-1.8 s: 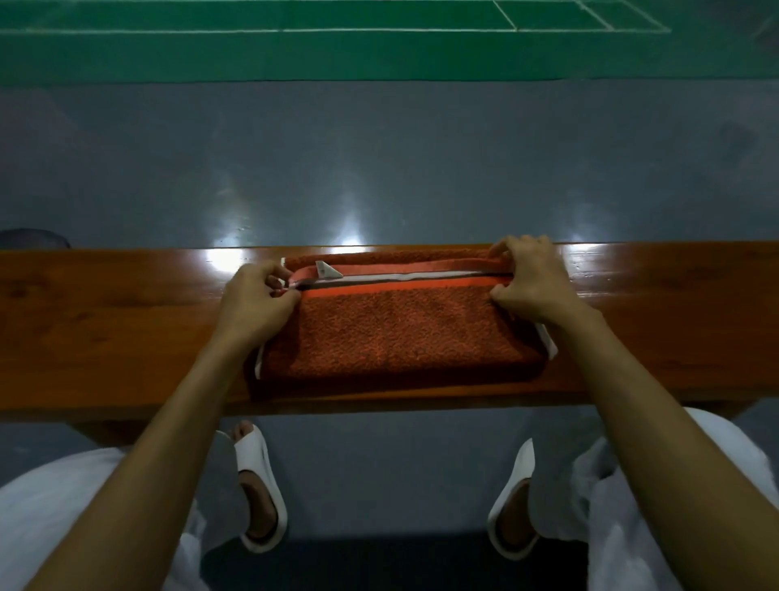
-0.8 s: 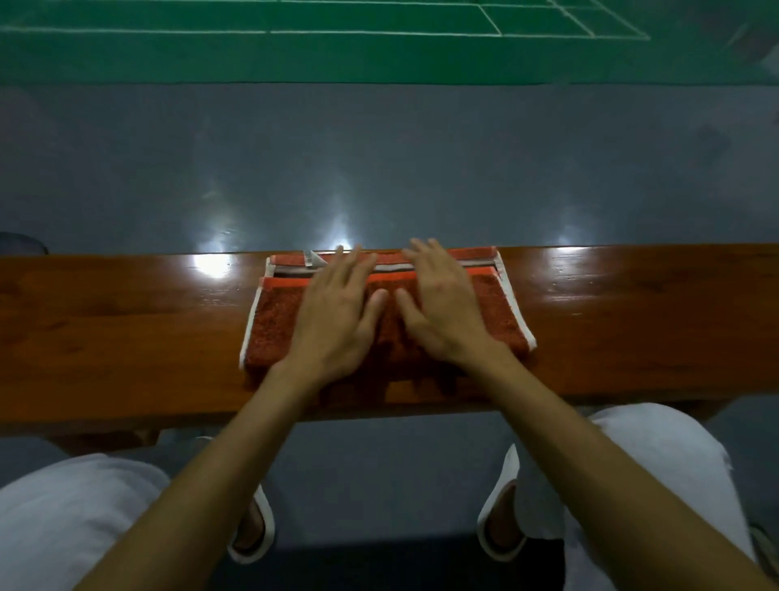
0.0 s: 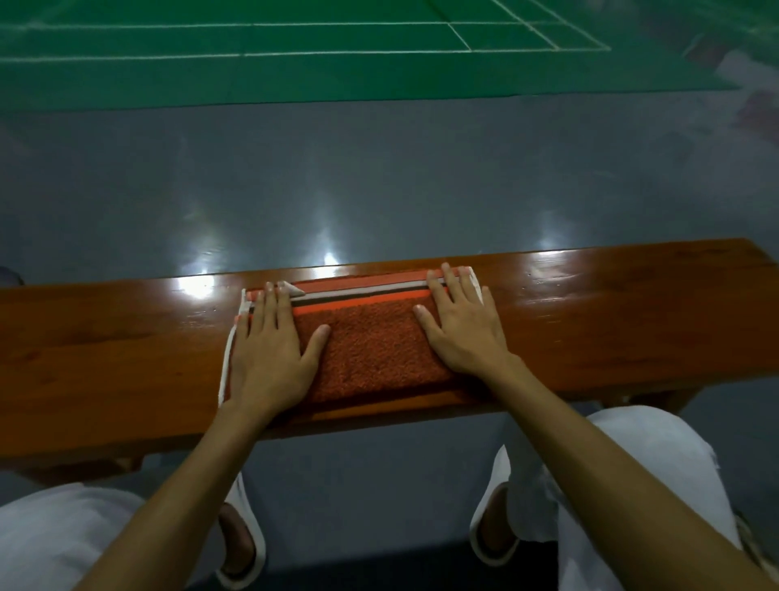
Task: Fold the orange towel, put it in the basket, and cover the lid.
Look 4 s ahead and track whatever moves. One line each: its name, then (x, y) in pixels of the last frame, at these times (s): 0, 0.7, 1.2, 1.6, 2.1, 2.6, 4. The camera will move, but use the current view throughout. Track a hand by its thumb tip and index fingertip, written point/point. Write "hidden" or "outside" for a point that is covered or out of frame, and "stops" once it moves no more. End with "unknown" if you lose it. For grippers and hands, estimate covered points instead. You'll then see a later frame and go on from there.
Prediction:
orange towel: (363, 339) (371, 343) (430, 340) (394, 327) (381, 339) (376, 348) (378, 354)
left hand: (322, 321)/(280, 282) (366, 346)/(336, 310) (322, 326)/(338, 329) (331, 300)/(342, 324) (322, 336)/(320, 339) (380, 337)/(365, 297) (329, 421)/(331, 367)
right hand: (418, 304)/(433, 268) (461, 308)/(478, 313) (501, 261)/(490, 260) (329, 337)/(327, 304) (415, 308)/(418, 293) (382, 336)/(374, 292) (434, 408)/(418, 352)

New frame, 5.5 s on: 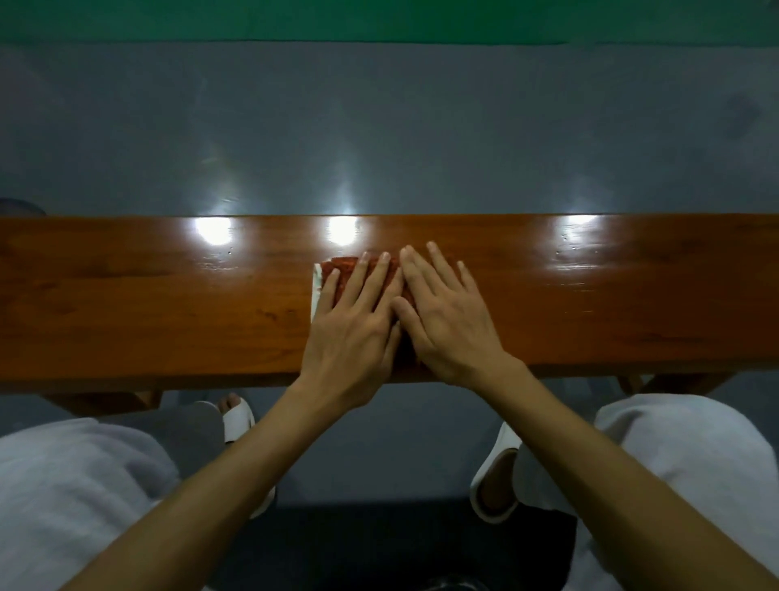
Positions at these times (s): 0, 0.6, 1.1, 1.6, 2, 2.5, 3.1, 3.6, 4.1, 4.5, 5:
orange towel: (392, 296) (388, 294) (389, 296) (408, 292) (536, 300) outside outside outside outside outside outside
left hand: (400, 315)/(395, 268) (342, 295)/(340, 266) (347, 294)/(339, 271) (366, 287)/(372, 267) (486, 298)/(506, 271) (703, 391)/(743, 352) outside/(729, 582) outside outside/(733, 577) outside/(707, 578) outside
right hand: (397, 292)/(403, 248) (442, 281)/(432, 252) (444, 287)/(443, 258) (457, 300)/(459, 273) (616, 307)/(618, 275) outside outside outside outside outside outside

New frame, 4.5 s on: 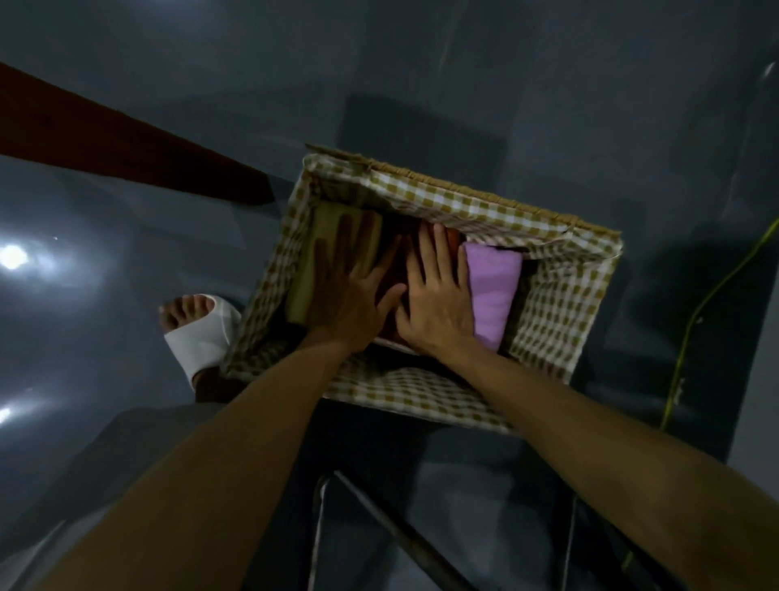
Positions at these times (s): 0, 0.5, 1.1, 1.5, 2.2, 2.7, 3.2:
orange towel: (416, 283) (435, 292) (434, 289) (426, 304) (426, 304) (426, 304) hidden
woven basket lid: (465, 190) (465, 190) (465, 190) (465, 190) (463, 103) (462, 220) (420, 292)
left hand: (399, 281)/(391, 239) (448, 293)/(452, 245) (451, 296)/(448, 240) (360, 194)/(346, 145) (300, 141)/(343, 129) (275, 149)/(292, 149) (279, 212)/(279, 187)
right hand: (404, 286)/(415, 240) (454, 280)/(475, 239) (459, 283)/(479, 250) (596, 214)/(615, 201) (562, 219)/(568, 205) (637, 237)/(605, 238) (566, 253)/(559, 245)

